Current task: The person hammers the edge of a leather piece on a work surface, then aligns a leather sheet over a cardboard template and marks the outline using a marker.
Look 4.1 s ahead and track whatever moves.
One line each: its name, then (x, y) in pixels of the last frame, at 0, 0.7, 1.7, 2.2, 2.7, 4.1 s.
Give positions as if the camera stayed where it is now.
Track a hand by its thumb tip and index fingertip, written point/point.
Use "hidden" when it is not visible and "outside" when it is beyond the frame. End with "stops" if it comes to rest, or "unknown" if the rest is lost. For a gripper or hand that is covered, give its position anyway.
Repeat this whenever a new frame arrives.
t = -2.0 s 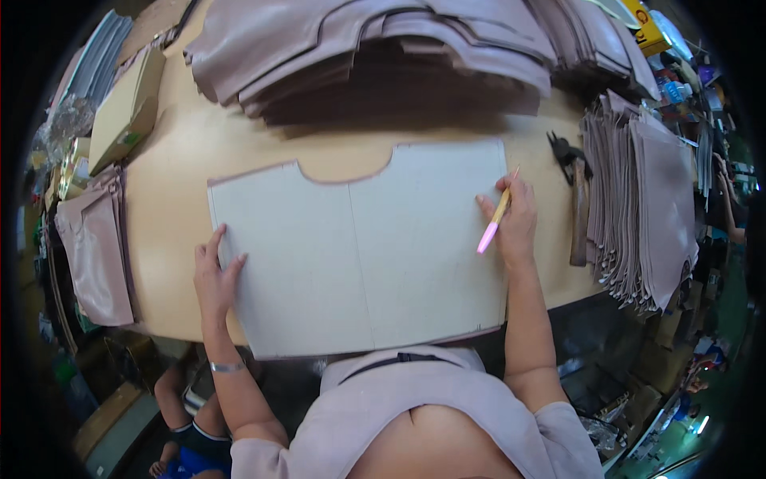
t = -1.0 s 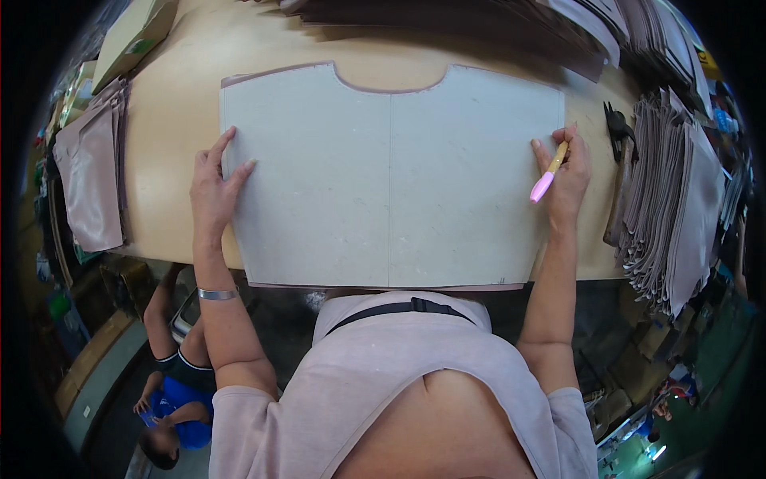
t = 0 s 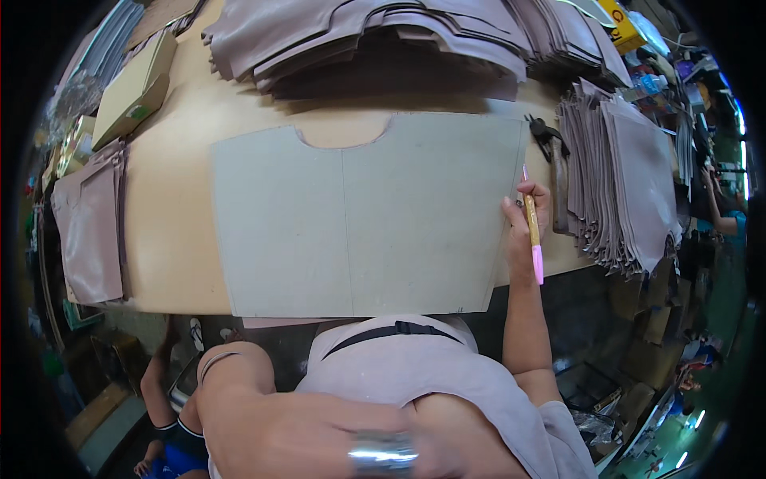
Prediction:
grey cardboard template: (357, 225) (515, 230) (542, 215) (464, 210) (395, 223) (374, 246)
yellow marker with pink cap: (534, 232) (659, 339) (660, 350) (639, 271) (578, 222) (511, 224)
mauve leather sheet: (287, 322) (334, 235) (350, 194) (286, 189) (392, 133) (373, 304)
left hand: outside (360, 160)/(355, 143) (370, 100)/(367, 89) (252, 170)/(231, 150) (241, 208)/(238, 184) (232, 211)/(220, 198)
right hand: (507, 203)/(522, 188) (654, 306)/(667, 304) (658, 319)/(672, 316) (620, 240)/(635, 231) (545, 202)/(558, 185) (493, 206)/(512, 195)

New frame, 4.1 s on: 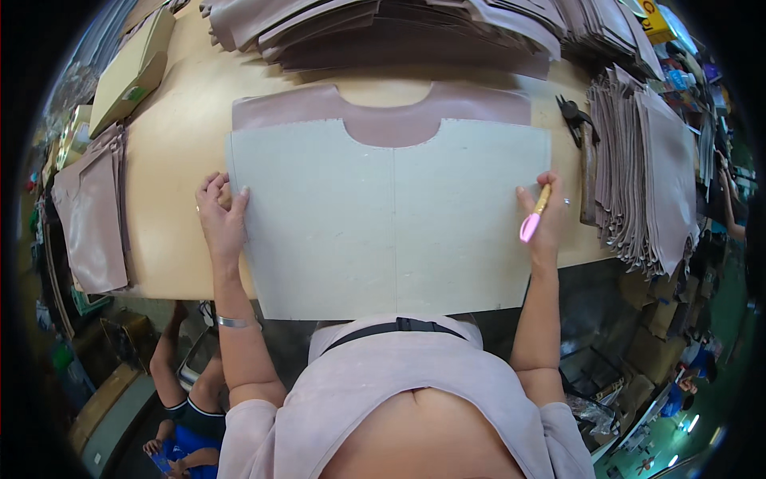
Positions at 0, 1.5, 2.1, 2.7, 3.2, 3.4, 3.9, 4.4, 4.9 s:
grey cardboard template: (394, 228) (386, 193) (389, 193) (390, 194) (388, 192) stops
yellow marker with pink cap: (537, 211) (520, 169) (525, 168) (523, 167) (520, 167) (516, 165) (517, 164) (409, 172) (402, 174)
left hand: (239, 190)/(226, 176) (258, 151)/(241, 128) (261, 154)/(244, 130) (306, 118)/(294, 95) (318, 103)/(311, 85) (314, 101)/(309, 84) (317, 99)/(311, 83) (322, 100)/(314, 83) (324, 96)/(313, 85)
right hand: (520, 190)/(540, 180) (512, 159)/(526, 139) (513, 157)/(527, 137) (513, 156)/(528, 135) (511, 157)/(525, 137) (509, 155)/(525, 136) (509, 153)/(525, 135) (405, 154)/(404, 137) (398, 156)/(396, 140)

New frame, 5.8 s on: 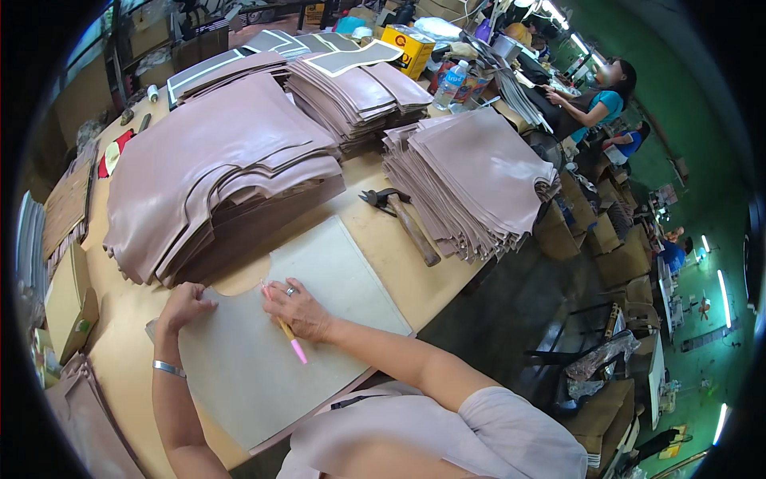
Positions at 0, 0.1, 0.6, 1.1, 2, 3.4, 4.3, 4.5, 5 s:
yellow marker with pink cap: (287, 329) (289, 332) (294, 325) (357, 301) (375, 290) (372, 291) (373, 274) (371, 277) (388, 279)
left hand: (212, 306)/(201, 307) (213, 305)/(199, 306) (215, 301)/(199, 300) (217, 298)/(207, 288) (216, 300)/(208, 284) (196, 365)/(177, 348) (197, 363)/(183, 346) (199, 363)/(187, 346) (221, 386)/(190, 348)
right hand: (275, 318)/(270, 308) (277, 318)/(271, 307) (280, 314)/(272, 303) (347, 289)/(343, 273) (362, 285)/(367, 266) (361, 287)/(365, 268) (361, 276)/(367, 255) (360, 275)/(365, 256) (361, 269)/(362, 253)

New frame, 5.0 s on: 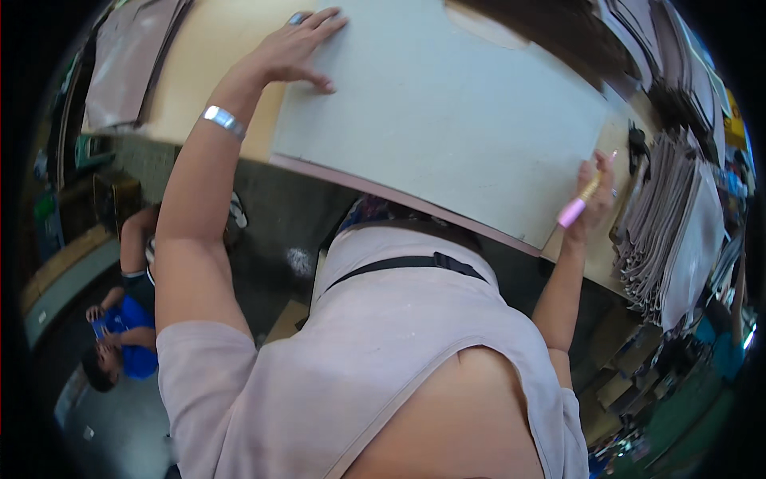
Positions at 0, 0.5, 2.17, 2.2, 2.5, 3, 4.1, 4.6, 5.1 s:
yellow marker with pink cap: (584, 195) (477, 182) (387, 177) (383, 177) (375, 188) (368, 197) (482, 265) (459, 265) (462, 259)
left hand: (326, 81)/(339, 23) (331, 88)/(345, 28) (329, 120)/(350, 51) (330, 120)/(350, 51) (334, 121)/(353, 51) (334, 122)/(352, 51) (310, 120)/(363, 61) unknown
right hand: (581, 160)/(594, 152) (456, 149)/(462, 129) (359, 164)/(354, 154) (339, 169)/(337, 160) (326, 173)/(331, 171) (321, 176)/(325, 175) (445, 220)/(444, 219) (433, 214)/(437, 219) (431, 211)/(434, 213)

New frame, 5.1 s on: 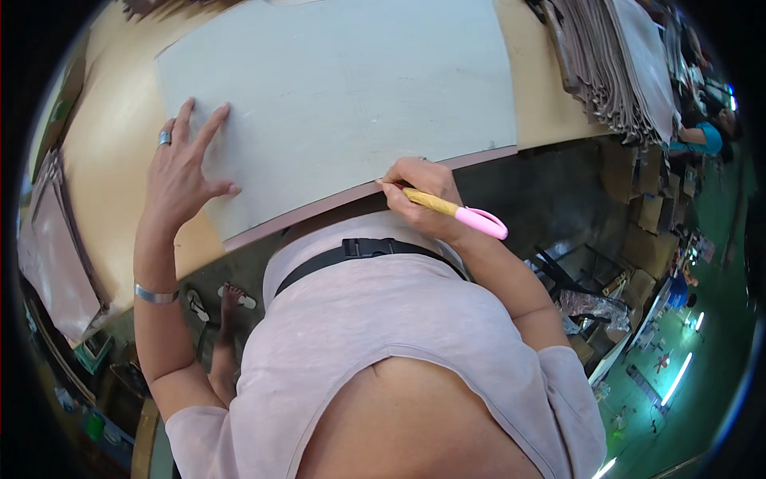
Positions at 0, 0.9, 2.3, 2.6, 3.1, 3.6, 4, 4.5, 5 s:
grey cardboard template: (353, 90) (330, 100) (341, 89) (343, 90) (364, 105) (375, 104) (386, 96) (382, 97) (385, 89)
yellow marker with pink cap: (445, 207) (548, 181) (513, 87) (509, 92) (536, 122) (551, 137) (542, 116) (523, 111) (532, 108)
mauve leather sheet: (347, 195) (347, 195) (347, 195) (347, 195) (346, 7) outside (188, 169) (178, 160) (90, 163)
left hand: (219, 192)/(224, 107) (210, 194)/(216, 108) (231, 190)/(225, 114) (234, 180)/(225, 119) (208, 60)/(197, 42) (186, 41)/(183, 46) (129, 148)/(107, 140) (154, 186)/(117, 180) unknown
right hand: (386, 186)/(390, 185) (504, 150)/(506, 153) (494, 57)/(502, 51) (492, 58)/(505, 47) (509, 84)/(518, 75) (529, 98)/(536, 88) (529, 85)/(526, 77) (522, 81)/(518, 73) (529, 74)/(529, 66)

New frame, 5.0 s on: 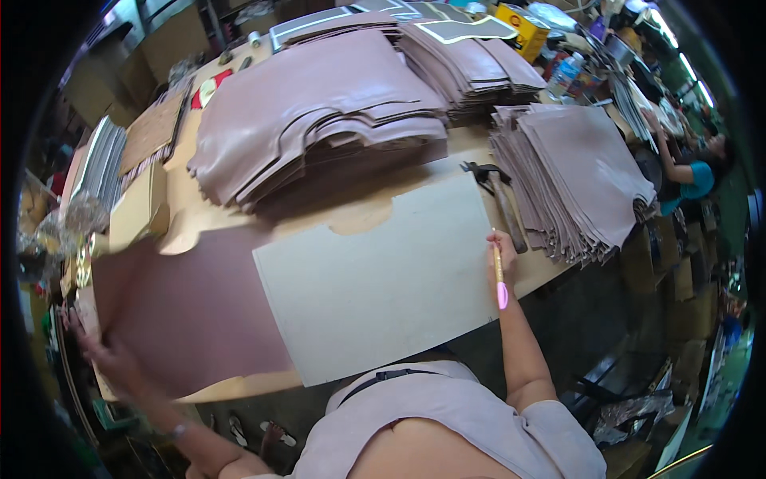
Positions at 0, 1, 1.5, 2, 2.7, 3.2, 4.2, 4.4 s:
grey cardboard template: (383, 287) (385, 281) (378, 289) (386, 281) (386, 281) (386, 281) (380, 263) (379, 263)
yellow marker with pink cap: (499, 273) (486, 279) (490, 274) (505, 237) outside (151, 444) (317, 304) (315, 308)
mauve leather sheet: (197, 311) (327, 83) (309, 86) (295, 130) (275, 207) (219, 287) (134, 344) (138, 347)
left hand: (107, 333)/(81, 318) (313, 99)/(306, 86) (287, 124)/(292, 109) (305, 176)/(306, 168) (260, 240)/(228, 234) (206, 307)/(185, 275) (114, 328)/(112, 323) (117, 330)/(114, 325)
right hand: (492, 245)/(490, 238) (481, 253)/(477, 242) (478, 242)/(477, 235) (476, 206)/(470, 204) outside outside (293, 290)/(288, 292) (292, 292)/(287, 293)

